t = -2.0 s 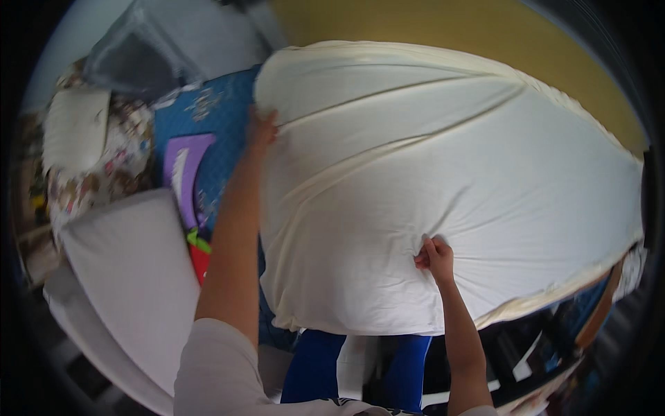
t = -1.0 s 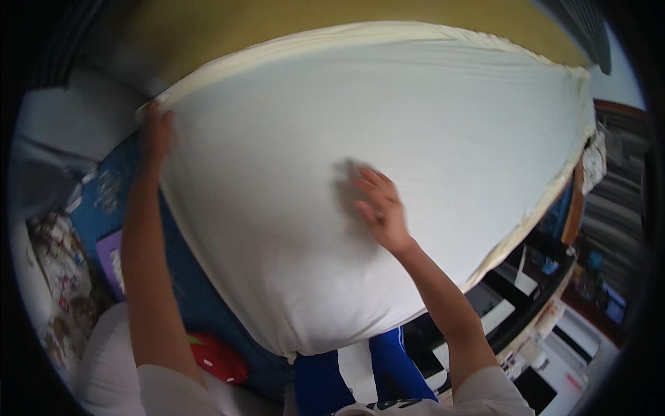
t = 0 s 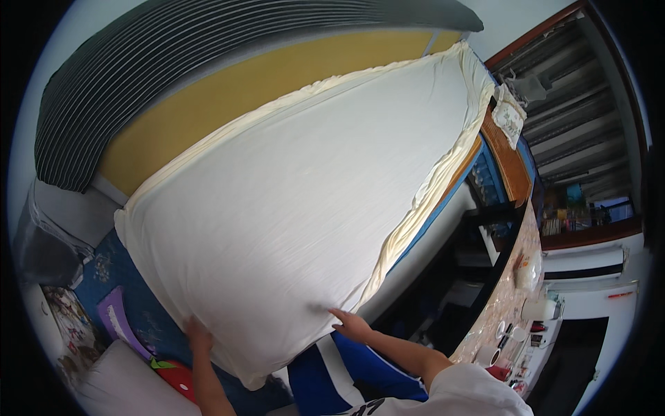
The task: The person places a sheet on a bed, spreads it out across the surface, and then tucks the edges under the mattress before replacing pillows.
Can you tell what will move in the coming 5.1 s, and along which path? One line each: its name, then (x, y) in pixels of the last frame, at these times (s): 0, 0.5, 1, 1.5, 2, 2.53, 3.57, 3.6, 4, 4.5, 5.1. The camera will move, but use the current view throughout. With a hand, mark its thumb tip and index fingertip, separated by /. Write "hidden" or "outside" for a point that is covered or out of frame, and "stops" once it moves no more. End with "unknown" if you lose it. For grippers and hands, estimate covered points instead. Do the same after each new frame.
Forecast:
cream bed sheet: (322, 187) (322, 187) (322, 187) (322, 187) (322, 187) (322, 187) (322, 187) (322, 187) (322, 187) (322, 187) (426, 105)
floral ruffled pillow: (508, 114) (508, 114) (508, 114) (508, 114) (508, 114) (508, 114) (508, 114) (508, 114) (507, 115) (509, 129) (511, 123)
left hand: (208, 332)/(193, 317) (295, 382)/(280, 378) (409, 243)/(400, 237) (413, 217)/(402, 218) (471, 160)/(463, 160) (477, 156)/(468, 157) (464, 153)/(462, 159) (466, 154)/(464, 159) (492, 132)/(487, 134) (489, 122)/(484, 122) (478, 122)/(473, 111)
right hand: (332, 325)/(329, 308) (394, 312)/(389, 302) (477, 296)/(474, 292) (493, 258)/(490, 255) (510, 226)/(507, 225) (521, 181)/(518, 180) (512, 115)/(509, 115) (511, 112)/(508, 112) (499, 100)/(495, 93) (506, 113)/(504, 110) (482, 102)/(477, 96)

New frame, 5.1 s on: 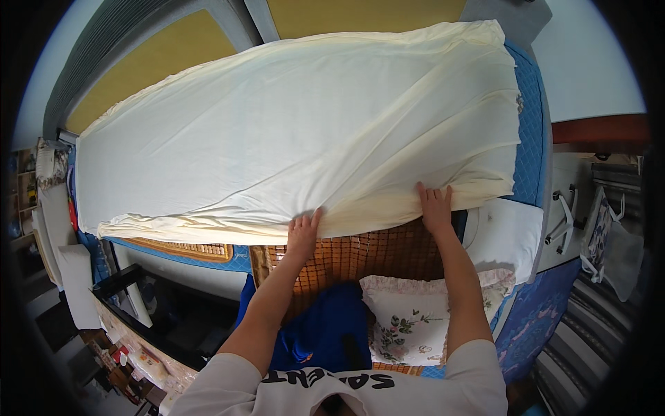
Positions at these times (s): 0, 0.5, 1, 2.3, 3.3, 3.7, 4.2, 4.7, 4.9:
cream bed sheet: (286, 140) (279, 142) (288, 136) (294, 137) (261, 152) (213, 179) (180, 170) (183, 175) (173, 172)
left hand: (311, 237)/(317, 209) (320, 250)/(325, 239) (326, 256)/(331, 239) (330, 258)/(340, 236) (340, 264)/(351, 248) (312, 258)/(322, 234) (181, 245)/(179, 220) (175, 247)/(177, 239) (176, 247)/(178, 238)
right hand: (430, 210)/(423, 189) (447, 222)/(445, 218) (466, 176)/(479, 165) (516, 222)/(514, 216) (514, 230)/(519, 232) (523, 259)/(530, 258) (238, 254)/(226, 228) (242, 245)/(238, 240) (238, 251)/(236, 247)

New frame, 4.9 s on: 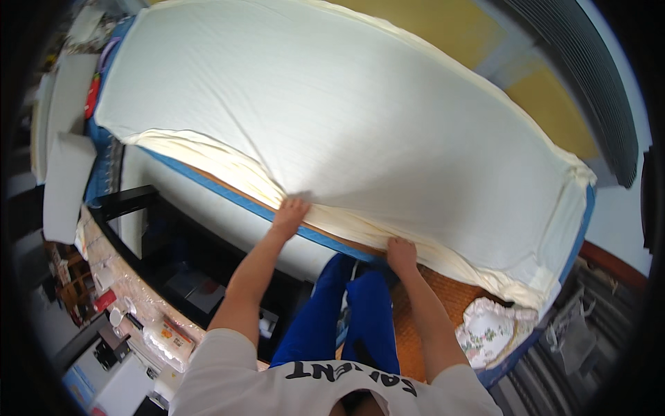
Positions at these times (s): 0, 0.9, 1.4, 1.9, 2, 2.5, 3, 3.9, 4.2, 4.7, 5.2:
cream bed sheet: (338, 125) (267, 98) (245, 96) (322, 82) stops
left hand: (298, 215)/(306, 204) (203, 171)/(210, 150) (204, 181)/(206, 173) (176, 237)/(177, 227) (165, 236)/(166, 227) (128, 219)/(131, 213) (103, 197)/(106, 195) (82, 180)/(81, 180) (59, 167)/(52, 166) (60, 161)/(55, 155) (58, 156)/(56, 151)
right hand: (392, 249)/(392, 245) (249, 188)/(243, 166) (250, 189)/(250, 178) (232, 171)/(238, 163) (220, 167)/(227, 159) (222, 156)/(231, 154) (116, 111)/(118, 111) (104, 111)/(108, 110) (92, 99)/(94, 99) (101, 103)/(104, 102) (84, 127)/(88, 127)

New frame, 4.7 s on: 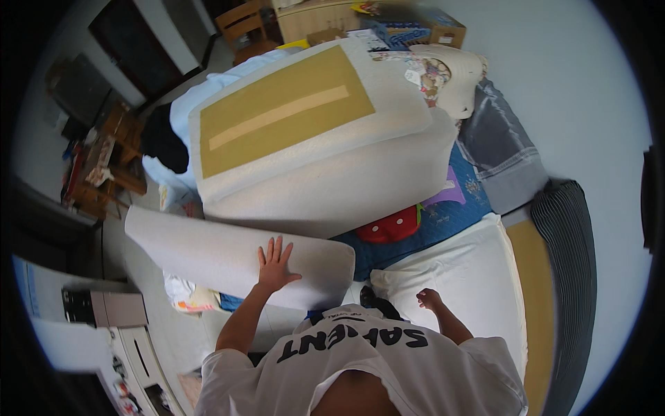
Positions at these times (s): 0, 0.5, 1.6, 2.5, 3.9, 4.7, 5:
grey cushion with yellow back panel: (291, 116) (291, 116) (296, 117) (295, 118) (290, 124) (305, 127) (291, 128)
left hand: (300, 279)/(291, 245) (301, 264)/(299, 242) (268, 129)/(263, 111) (209, 152)/(195, 152) (199, 158)/(206, 165) (193, 179)/(205, 173) (158, 199)/(168, 185)
right hand: (417, 296)/(418, 297) (382, 299)/(383, 302) (395, 91)/(416, 77) (410, 86)/(431, 86) (417, 88)/(432, 88) (423, 89)/(435, 98) (425, 91)/(430, 101)

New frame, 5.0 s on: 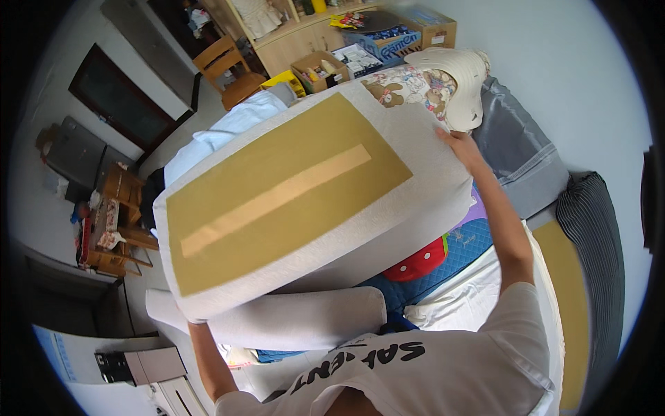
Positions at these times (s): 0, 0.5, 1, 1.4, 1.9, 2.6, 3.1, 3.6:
grey cushion with yellow back panel: (296, 198) (273, 186) (265, 165) (262, 166) (191, 192) (307, 249) (333, 248) (324, 235)
left hand: (174, 290)/(181, 273) (132, 272)/(138, 262) (156, 236)/(158, 234) (149, 226)/(153, 224) (56, 241)/(61, 241) (222, 248)/(214, 232) (274, 285)/(266, 250) (303, 237)/(276, 195)
right hand: (440, 128)/(444, 134) (448, 106)/(448, 95) (401, 80)/(412, 79) (424, 82)/(424, 89) outside (405, 195)/(406, 171) (421, 265)/(419, 248) (404, 248)/(398, 216)

